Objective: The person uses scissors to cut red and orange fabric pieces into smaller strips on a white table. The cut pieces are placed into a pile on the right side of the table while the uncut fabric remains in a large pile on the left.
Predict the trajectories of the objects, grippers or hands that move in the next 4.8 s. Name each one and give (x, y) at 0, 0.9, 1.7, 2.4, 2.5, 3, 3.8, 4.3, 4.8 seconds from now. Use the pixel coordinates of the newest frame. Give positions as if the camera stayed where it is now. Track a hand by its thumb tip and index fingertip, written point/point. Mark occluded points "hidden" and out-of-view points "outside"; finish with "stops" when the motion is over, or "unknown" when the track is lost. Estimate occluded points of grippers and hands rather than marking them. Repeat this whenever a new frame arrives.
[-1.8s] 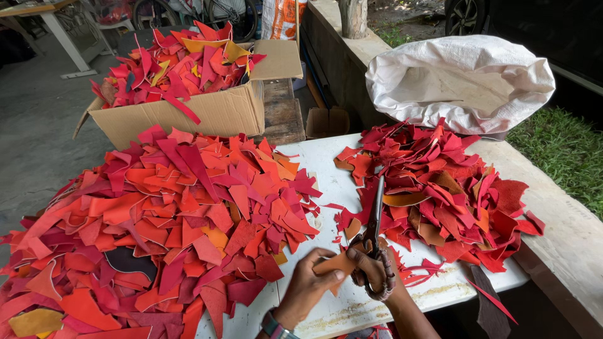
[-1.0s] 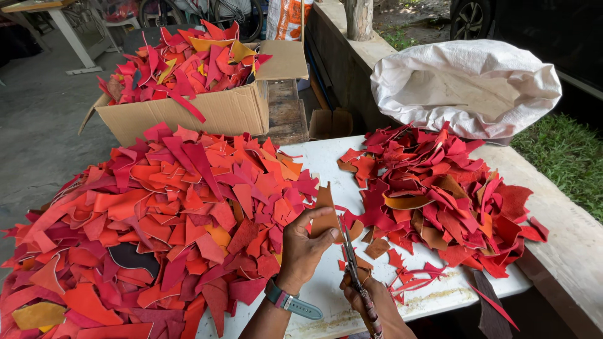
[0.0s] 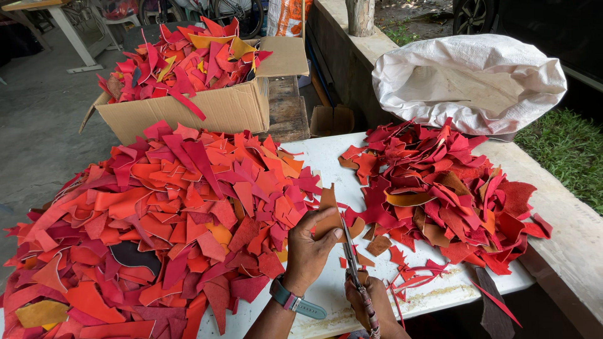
large metal scissors with wrapped handles: (352, 262) (433, 252) (399, 272) (343, 267) (345, 266) (360, 264) (370, 265) (438, 252) (432, 254)
larger brown leather piece: (328, 211) (228, 195) (239, 260) stops
small tan leather strip: (357, 227) (357, 227) (344, 207) (328, 224) (330, 223) (353, 231) (256, 183) (211, 161) (211, 161)
large crimson leather piece: hidden (361, 214) (361, 214) (361, 214) (361, 214) (361, 214) (361, 214) (361, 214) (380, 206)
left hand: (341, 230)/(336, 211) (307, 224)/(305, 212) (341, 211)/(340, 207) (329, 232)/(326, 216) (330, 233)/(328, 215) (354, 242)/(354, 225) (312, 209)/(312, 202) (356, 268)/(356, 253) (365, 225)/(360, 211)
right hand: (346, 283)/(351, 293) (423, 258)/(417, 271) (385, 291)/(385, 299) (333, 285)/(335, 288) (334, 281)/(338, 293) (347, 273)/(349, 287) (357, 269)/(361, 288) (423, 254)/(419, 271) (419, 251)/(416, 267)

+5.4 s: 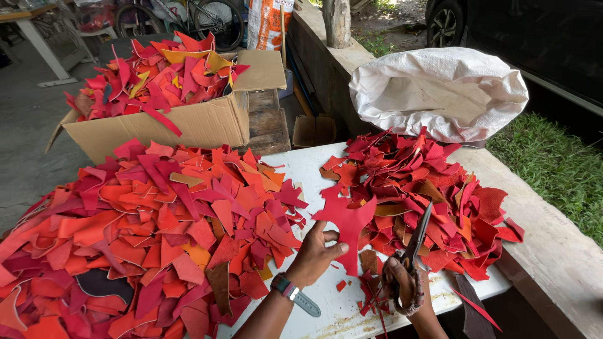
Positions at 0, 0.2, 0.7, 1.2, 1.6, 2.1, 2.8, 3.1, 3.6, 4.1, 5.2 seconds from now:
large metal scissors with wrapped handles: (411, 258) (393, 252) (373, 255) (371, 257) (361, 277) (332, 278) (330, 286) (333, 281) (332, 278) (332, 280) (325, 296)
large crimson leather piece: (347, 222) (347, 234) (332, 254) (329, 254) (306, 256) (299, 264) (290, 272) (294, 263) (292, 247) (300, 255) (284, 279)
left hand: (347, 244)/(337, 222) (348, 257)/(339, 232) (296, 235)/(313, 239) (296, 240)/(312, 243) (294, 234)/(294, 240) (294, 240)/(292, 245) (285, 219)/(280, 241) (292, 236)/(285, 248) (290, 243)/(294, 245) (289, 247)/(288, 255) (277, 233)/(271, 269)
right hand: (392, 256)/(392, 276) (372, 260)/(373, 269) (348, 271)/(352, 273) (344, 273)/(349, 274) (340, 286)/(345, 303) (320, 289)/(328, 302) (327, 301)/(342, 309) (324, 294)/(334, 308) (318, 288)/(324, 303) (319, 290)/(326, 308) (316, 304)/(333, 317)

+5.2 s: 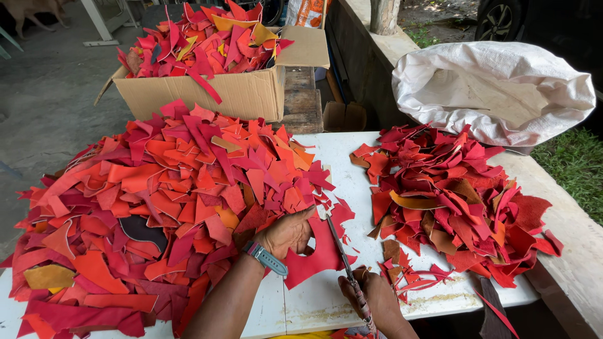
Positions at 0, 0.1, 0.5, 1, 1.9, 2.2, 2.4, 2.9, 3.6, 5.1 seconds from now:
large metal scissors with wrapped handles: (350, 273) (349, 274) (371, 268) (397, 244) (364, 254) (362, 255) (361, 256) (357, 271) (354, 270) (365, 262)
large crimson leather piece: (320, 247) (320, 248) (326, 238) (333, 246) (319, 223) (320, 221) (323, 222) (328, 221) (334, 220) (344, 226)
left hand: (310, 206)/(300, 239) (311, 205)/(301, 239) (312, 207)/(308, 220) (310, 217)/(314, 226) (316, 229)/(275, 194) (320, 235)/(284, 197) (324, 238)/(326, 213) (334, 233)/(334, 214) (343, 233)/(340, 211) (333, 249)/(330, 214)
right hand: (341, 279)/(355, 294) (341, 280)/(355, 296) (355, 264)/(356, 279) (383, 237)/(377, 254) (340, 264)/(341, 271) (337, 264)/(337, 269) (336, 266)/(340, 280) (343, 286)/(339, 287) (339, 277)/(343, 292) (355, 275)/(351, 284)

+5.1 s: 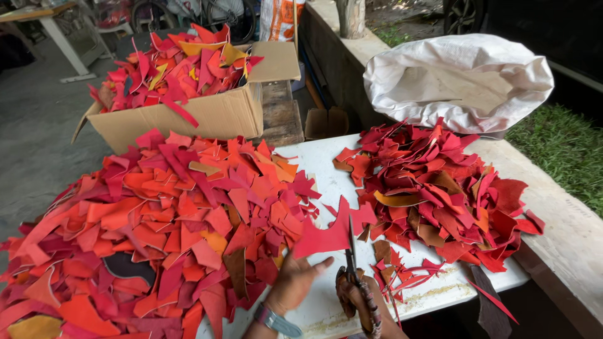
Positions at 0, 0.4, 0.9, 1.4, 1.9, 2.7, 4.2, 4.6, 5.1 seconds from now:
large metal scissors with wrapped handles: (353, 267) (351, 268) (354, 265) (357, 270) (335, 269) (337, 275) (354, 268) (354, 268) (372, 260)
large crimson leather piece: (328, 234) (323, 229) (319, 230) (313, 219) (302, 214) (312, 222) (338, 249) (338, 255) (318, 240)
left hand: (318, 258)/(313, 223) (337, 236)/(331, 224) (342, 241)/(333, 223) (317, 236)/(314, 214) (307, 227)/(304, 207) (316, 235)/(312, 208) (339, 242)/(337, 218) (340, 243)/(338, 223) (319, 229)/(301, 202)
right hand: (344, 282)/(342, 291) (342, 281)/(339, 283) (345, 280)/(347, 287) (347, 281)/(352, 297) (333, 297)/(330, 294) (336, 299)/(330, 293) (340, 279)/(343, 292) (339, 279)/(345, 287) (356, 266)/(358, 280)

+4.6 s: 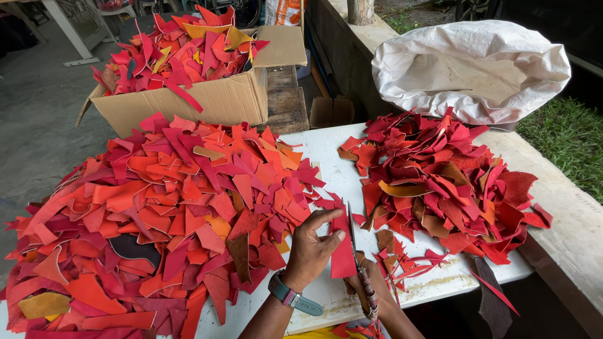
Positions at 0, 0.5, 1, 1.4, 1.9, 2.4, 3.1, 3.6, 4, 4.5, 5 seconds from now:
large metal scissors with wrapped handles: (357, 258) (375, 250) (391, 246) (391, 247) (390, 249) (385, 252) (460, 249) (402, 252) (393, 253) (358, 258) (353, 254)
large crimson leather piece: (341, 245) (322, 229) (232, 189) stops
curved crimson leather offcut: hidden hidden (330, 202) (330, 202) (330, 202) (337, 213) (334, 200) hidden hidden hidden hidden
small angular crimson leather piece: hidden hidden hidden (355, 222) (355, 222) (355, 222) (355, 222) (366, 252) (356, 214) (335, 196) (339, 201)
left hand: (343, 233)/(341, 213) (322, 219)/(303, 192) (322, 223)/(317, 223) (341, 232)/(340, 229) (345, 221)/(347, 216) (337, 223)/(337, 213) (352, 221)/(339, 205) (353, 268)/(363, 248) (346, 220)/(337, 190) (336, 212)/(334, 193) (343, 217)/(335, 198)
right hand: (342, 268)/(348, 276) (359, 256)/(361, 270) (377, 252)/(376, 265) (376, 252)/(376, 263) (376, 256)/(375, 266) (372, 257)/(373, 267) (441, 253)/(439, 261) (389, 257)/(389, 266) (379, 259)/(380, 271) (347, 267)/(347, 269) (341, 264)/(342, 267)

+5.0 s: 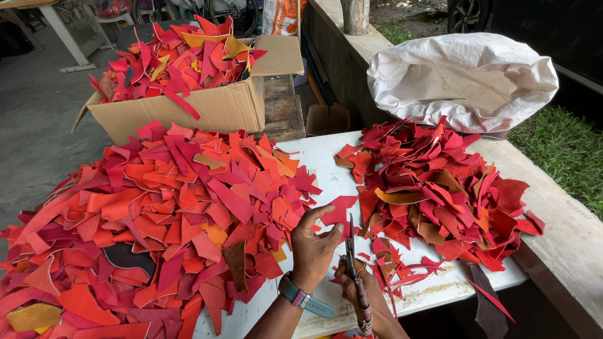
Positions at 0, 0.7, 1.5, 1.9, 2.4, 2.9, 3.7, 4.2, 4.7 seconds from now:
large metal scissors with wrapped handles: (351, 264) (350, 266) (363, 263) (396, 255) (439, 252) (433, 259) (350, 254) (346, 262) (363, 263)
small angular crimson leather piece: (337, 211) (338, 216) (355, 236) (257, 177) hidden hidden hidden hidden hidden
orange-red tapered leather piece: hidden (369, 203) (369, 203) (369, 203) (369, 203) (372, 196) (328, 201) (327, 218) (354, 225)
left hand: (341, 227)/(333, 208) (340, 230)/(337, 210) (358, 247)/(355, 226) (274, 177)/(257, 158) (371, 275)/(372, 267) (370, 213)/(363, 190) (336, 220)/(333, 194) (336, 235)/(334, 208) (356, 246)/(355, 219)
right hand: (340, 274)/(341, 277) (340, 280)/(343, 289) (350, 271)/(348, 283) (383, 263)/(381, 274) (426, 255)/(421, 272) (418, 262)/(413, 272) (343, 274)/(339, 273) (336, 271)/(338, 282) (349, 267)/(351, 281)

